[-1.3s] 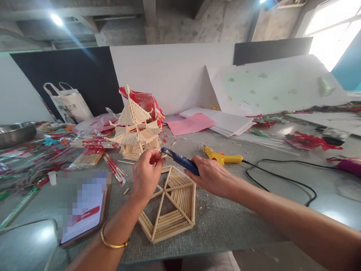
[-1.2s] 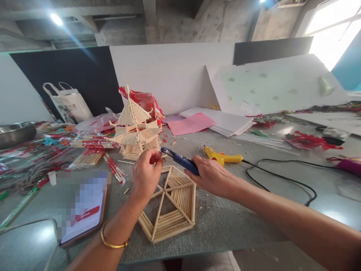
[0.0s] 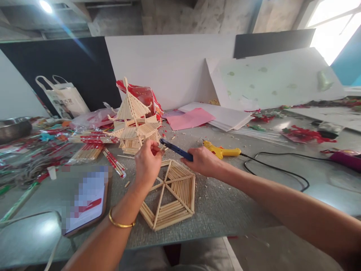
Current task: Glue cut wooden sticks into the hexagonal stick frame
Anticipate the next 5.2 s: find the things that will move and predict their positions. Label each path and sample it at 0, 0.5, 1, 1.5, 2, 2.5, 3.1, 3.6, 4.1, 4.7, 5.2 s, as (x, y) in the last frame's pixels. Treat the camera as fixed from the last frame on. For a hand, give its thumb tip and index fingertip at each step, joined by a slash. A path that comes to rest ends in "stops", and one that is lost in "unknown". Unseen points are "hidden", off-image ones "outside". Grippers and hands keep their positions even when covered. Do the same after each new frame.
blue-handled cutting pliers: (177, 150) (174, 142) (176, 144) (173, 145) (172, 146) (172, 146) (180, 142) stops
yellow hot glue gun: (221, 151) (221, 151) (221, 151) (221, 151) (221, 151) (221, 151) (221, 151) (214, 151) (210, 153) (208, 167) (207, 168)
short cut wooden stick: (160, 148) (172, 174) (175, 197) (174, 194) hidden hidden (176, 181) (171, 154) stops
left hand: (161, 151)/(158, 147) (171, 175)/(172, 175) (168, 197)/(175, 196) (164, 194)/(174, 198) (164, 195)/(172, 203) (166, 196)/(172, 204) (172, 183)/(175, 184) (175, 159)/(173, 159) (172, 158)/(170, 157) stops
right hand: (183, 159)/(189, 163) (170, 150)/(180, 146) (167, 149)/(179, 144) (168, 150)/(178, 144) (168, 150)/(179, 144) (168, 149)/(179, 144) (172, 140)/(178, 137) (225, 158)/(219, 154) (210, 157)/(208, 153) (206, 167)/(206, 166) (206, 167)/(206, 167)

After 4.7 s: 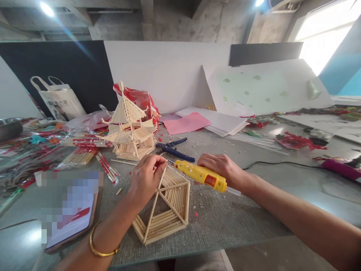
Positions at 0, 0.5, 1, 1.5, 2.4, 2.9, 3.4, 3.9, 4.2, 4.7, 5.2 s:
yellow hot glue gun: (202, 175) (201, 176) (200, 175) (197, 182) (196, 184) (196, 185) (197, 165) (204, 150) stops
short cut wooden stick: (166, 160) (166, 160) (165, 159) (158, 156) (160, 157) (161, 158) (162, 161) (168, 201) (167, 204) (166, 208) (166, 207)
left hand: (165, 164)/(164, 164) (164, 163)/(163, 164) (164, 164)/(163, 163) (156, 154)/(154, 156) (159, 154)/(158, 157) (160, 155)/(158, 157) (162, 158)/(159, 161) (167, 203)/(164, 206) (163, 206)/(164, 213) (161, 208)/(163, 214) (162, 208)/(164, 217)
right hand: (200, 174)/(200, 173) (200, 174)/(201, 174) (200, 174)/(201, 174) (198, 175)/(198, 176) (197, 176)/(197, 177) (197, 176)/(197, 178) (201, 163)/(201, 164) (208, 153)/(211, 153) (206, 155)/(210, 154) stops

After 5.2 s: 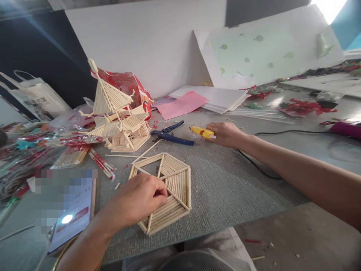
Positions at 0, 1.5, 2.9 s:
right hand: (203, 138)/(210, 135) (216, 143)/(208, 138) (217, 143)/(207, 139)

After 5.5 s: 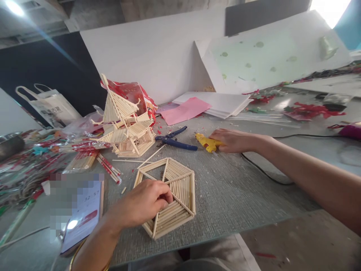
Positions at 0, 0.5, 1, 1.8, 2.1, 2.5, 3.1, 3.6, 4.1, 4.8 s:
long thin wooden stick: (151, 157) (151, 157) (151, 157) (154, 153) (156, 153) (163, 152) (162, 165) (164, 165) (181, 179) (172, 159)
left hand: (164, 203)/(171, 208) (165, 202)/(172, 206) (161, 180)/(163, 180) (143, 157)/(145, 160) (146, 158)/(148, 159) (147, 163)/(150, 167) (163, 177)/(164, 180) (173, 184)/(171, 188) (175, 189)/(174, 193) (157, 161)/(155, 170)
right hand: (220, 148)/(211, 144) (220, 148)/(211, 144) (220, 149)/(210, 144) (222, 147)/(211, 144) (220, 141)/(207, 136) (204, 140)/(192, 130) (188, 165)/(189, 169) (191, 169)/(194, 172) (193, 176)/(194, 181) (192, 158)/(193, 164)

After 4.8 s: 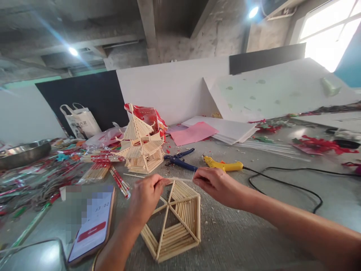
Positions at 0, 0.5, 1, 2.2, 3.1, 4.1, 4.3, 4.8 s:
long thin wooden stick: (179, 179) (156, 180) (153, 180) (159, 180) (182, 199) (173, 162) (163, 160) (149, 156)
left hand: (166, 179)/(163, 188) (143, 172)/(147, 168) (142, 172)/(143, 170) (149, 175)/(150, 174) (173, 203)/(175, 207) (163, 181)/(162, 184) (158, 174)/(159, 175) (150, 168)/(149, 170)
right hand: (197, 179)/(199, 186) (195, 182)/(195, 186) (192, 204)/(194, 212) (194, 210)/(194, 217) (194, 207)/(195, 215) (222, 139)/(217, 136) (193, 164)/(190, 151) (187, 161)/(187, 154)

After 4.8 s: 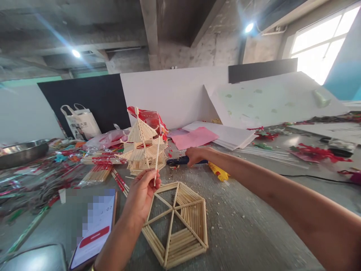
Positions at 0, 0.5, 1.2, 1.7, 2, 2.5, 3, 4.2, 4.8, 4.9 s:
blue-handled cutting pliers: (180, 160) (190, 168) (185, 177) (184, 179) (183, 178) (181, 175) (178, 171) (175, 170) (178, 168) (178, 168)
long thin wooden stick: (157, 159) (166, 156) (169, 157) (171, 158) (172, 158) (171, 157) (170, 157) (192, 157) stops
left hand: (158, 171)/(157, 173) (163, 173)/(162, 174) (163, 174)/(159, 170) (162, 175)/(159, 170) (162, 175)/(160, 170) (162, 173)/(158, 168) (161, 170)/(157, 165) (159, 175)/(158, 174) (185, 220)/(185, 224) (185, 222)/(185, 225)
right hand: (191, 165)/(190, 158) (206, 178)/(203, 176) (202, 190)/(200, 186) (202, 191)/(200, 189) (201, 191)/(199, 189) (197, 186)/(197, 186) (194, 181)/(194, 181) (178, 179)/(191, 176) (180, 181)/(185, 174) (183, 186)/(187, 178)

